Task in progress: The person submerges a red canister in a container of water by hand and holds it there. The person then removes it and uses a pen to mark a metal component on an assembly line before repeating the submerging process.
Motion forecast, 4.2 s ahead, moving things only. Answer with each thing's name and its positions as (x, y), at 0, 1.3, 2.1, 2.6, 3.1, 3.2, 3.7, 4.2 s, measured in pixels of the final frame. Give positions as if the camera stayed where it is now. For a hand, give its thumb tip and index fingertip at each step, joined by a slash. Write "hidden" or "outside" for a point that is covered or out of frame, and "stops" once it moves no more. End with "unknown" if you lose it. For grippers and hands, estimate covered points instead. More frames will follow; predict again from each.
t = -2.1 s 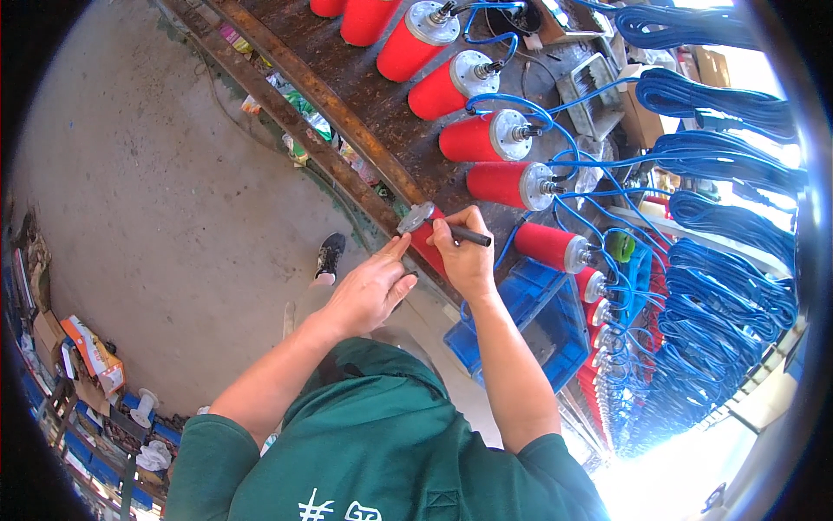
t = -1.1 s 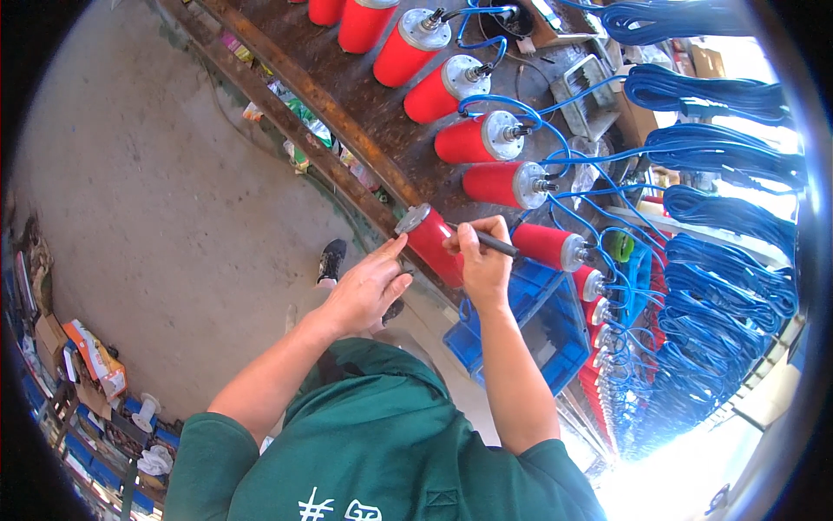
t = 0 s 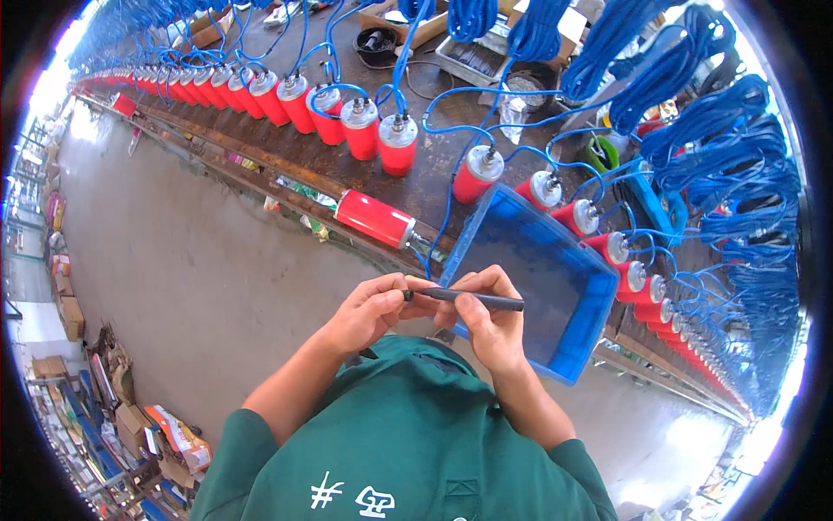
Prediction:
black marker pen: (471, 298) (535, 344) (499, 331) (554, 372) (525, 421) (511, 430) (486, 437) (582, 402)
left hand: (398, 291)/(404, 306) (460, 328)/(462, 322) (457, 321)/(453, 317) (357, 225)/(388, 268) (337, 206)/(358, 239) (336, 192)/(348, 237) (357, 178)/(359, 218) (359, 191)/(363, 226)
right hand: (462, 295)/(462, 290) (542, 347)/(534, 335) (512, 317)/(489, 318) (572, 382)/(573, 377) (528, 432)/(527, 431) (517, 439)/(515, 439) (488, 451)/(489, 451) (570, 419)/(568, 421)

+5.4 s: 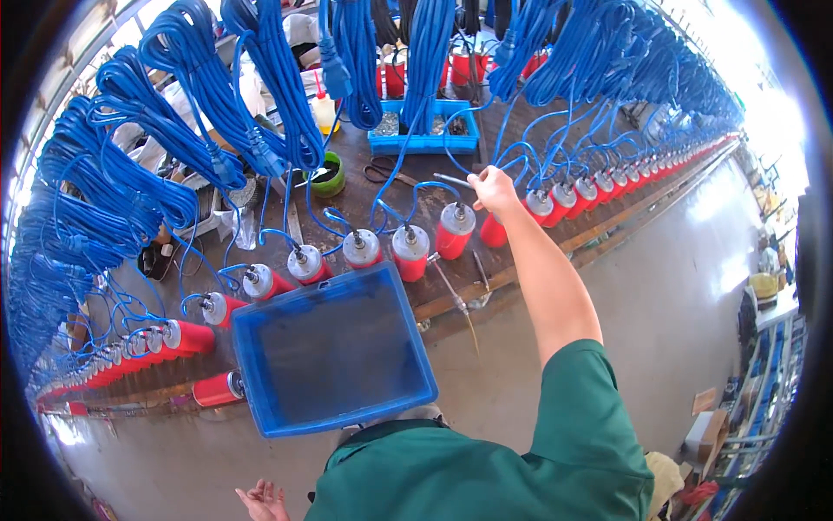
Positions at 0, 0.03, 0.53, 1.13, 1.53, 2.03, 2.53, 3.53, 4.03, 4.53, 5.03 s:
black marker pen: (456, 181) (451, 183) hidden hidden hidden hidden hidden hidden hidden (431, 192) (431, 192)
blue plastic water tub: (335, 352) (335, 352) (335, 352) (335, 352) (342, 354) (334, 354) (340, 351) (367, 342) (394, 352) (439, 327) (463, 314)
metal air nozzle with yellow hose: (449, 287) (449, 287) (449, 287) (449, 287) (449, 287) (449, 287) (451, 284) (444, 323) (484, 322) (541, 288) (567, 269)
left hand: (237, 489)/(258, 479) (239, 492)/(259, 482) (236, 463)/(249, 462) (245, 371)/(241, 362) (272, 386)/(252, 361) (263, 397)/(244, 359) (269, 391)/(250, 354) (277, 400)/(258, 355) (311, 405)/(290, 359) (369, 382)/(345, 335) (407, 367)/(380, 321)
right hand: (472, 181)/(477, 185) (472, 178)/(477, 183) (506, 273)/(504, 267) (489, 371)/(490, 367) (490, 297)/(496, 291) (483, 273)/(490, 264) (466, 303)/(470, 297) (446, 345)/(451, 331) (477, 343)/(482, 331) (528, 312)/(528, 300) (553, 295)/(554, 288)

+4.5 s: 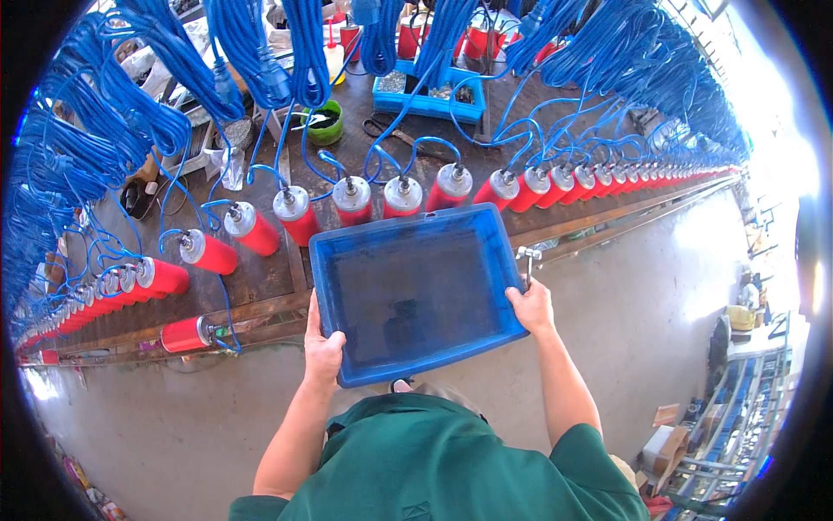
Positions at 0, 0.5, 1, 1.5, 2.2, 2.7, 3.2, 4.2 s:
blue plastic water tub: (418, 293) (451, 281) (455, 274) (467, 273) (460, 272) stops
metal air nozzle with yellow hose: (530, 266) (560, 251) (563, 247) (673, 224) (695, 183) (566, 210) (569, 214) (571, 221)
left hand: (342, 339)/(323, 286) (383, 327)/(361, 275) (384, 314)/(365, 263) (391, 313)/(373, 263) (364, 320)/(338, 272) (360, 315)/(333, 271) (378, 300)/(343, 266) (227, 242)/(197, 245)
right hand: (511, 289)/(513, 277) (539, 277)/(540, 270) (538, 271)/(542, 263) (660, 237)/(667, 232) (686, 180)/(693, 170) (560, 234)/(560, 223) (569, 230)/(569, 223) (550, 370)/(552, 370)

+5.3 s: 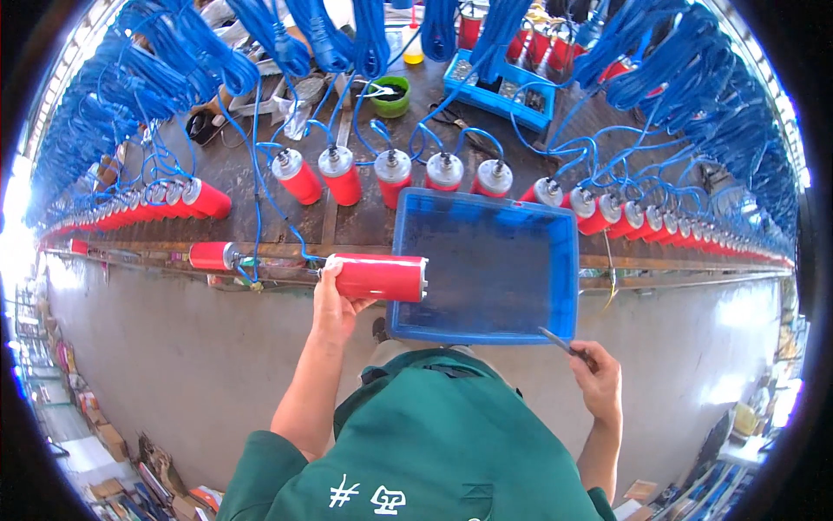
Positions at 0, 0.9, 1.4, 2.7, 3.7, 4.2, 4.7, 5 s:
metal T-handle tube: (557, 341) (452, 259) (465, 254) (479, 273) (460, 273) stops
left hand: (335, 259)/(354, 256) (339, 253)/(360, 249) (356, 254)/(367, 252) (360, 258)/(367, 253) (346, 260)/(366, 257) stops
right hand: (575, 360)/(574, 350) (470, 265)/(467, 239) (482, 255)/(477, 238) (488, 276)/(486, 263) (491, 261)/(477, 270) (483, 282)/(483, 269) (476, 283)/(482, 274) (474, 282)/(483, 263)

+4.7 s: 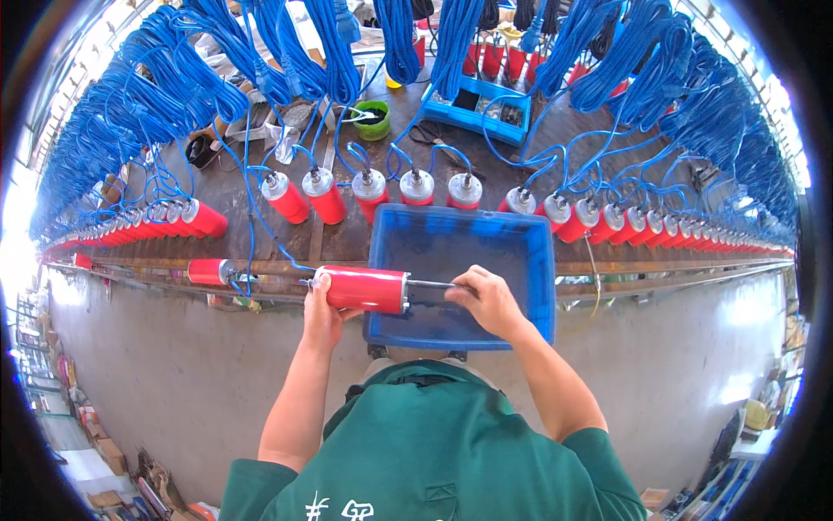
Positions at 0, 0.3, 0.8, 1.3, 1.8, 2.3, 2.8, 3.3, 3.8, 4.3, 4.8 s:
red canister with blue cable: (362, 289) (361, 290) (358, 288) (352, 289) (354, 289) (361, 287) (361, 286) (363, 285) (425, 282) (436, 282) (434, 290)
metal T-handle tube: (435, 284) (434, 284) (421, 284) (419, 280) (423, 277) (433, 275) (435, 273) (436, 272) (477, 281) (484, 295) (490, 307)
metal air nozzle with yellow hose: (594, 263) (594, 263) (594, 263) (583, 250) (596, 291) (501, 310) (476, 306) (527, 290) (593, 269) (579, 253) (583, 257)
left hand: (324, 272)/(344, 270) (323, 271)/(343, 269) (316, 274)/(337, 269) (305, 278)/(327, 272) (307, 278)/(329, 273) (316, 274)/(340, 272) (322, 273)/(342, 271) (322, 275)/(340, 272) (406, 273)/(384, 252) (412, 268)/(404, 268) (403, 295)/(394, 287)
right hand: (447, 290)/(455, 283) (447, 291)/(456, 273) (439, 266)/(437, 292) (581, 255)/(587, 250) (603, 268)/(600, 255) (492, 272)/(482, 273) (475, 262)/(466, 267) (521, 263)/(523, 250) (589, 269)/(588, 283) (582, 268)/(578, 253) (578, 280)/(585, 258)

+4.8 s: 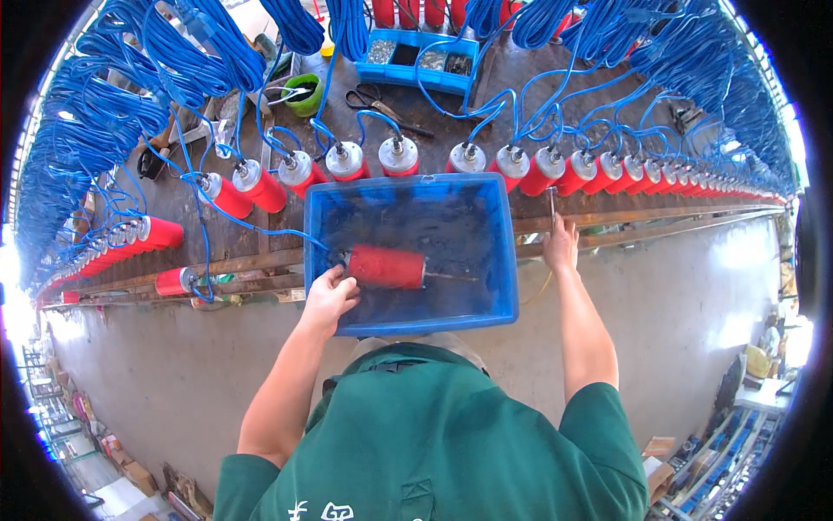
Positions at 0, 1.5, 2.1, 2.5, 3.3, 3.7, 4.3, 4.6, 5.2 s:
left hand: (352, 277)/(346, 268) (361, 301)/(357, 308) stops
right hand: (551, 235)/(556, 211) (520, 275)/(522, 256) (518, 275)/(522, 254) (517, 275)/(522, 254) (517, 275)/(520, 254) (517, 275)/(520, 254) (516, 274)/(520, 254) (513, 274)/(518, 254) (505, 276)/(513, 254)

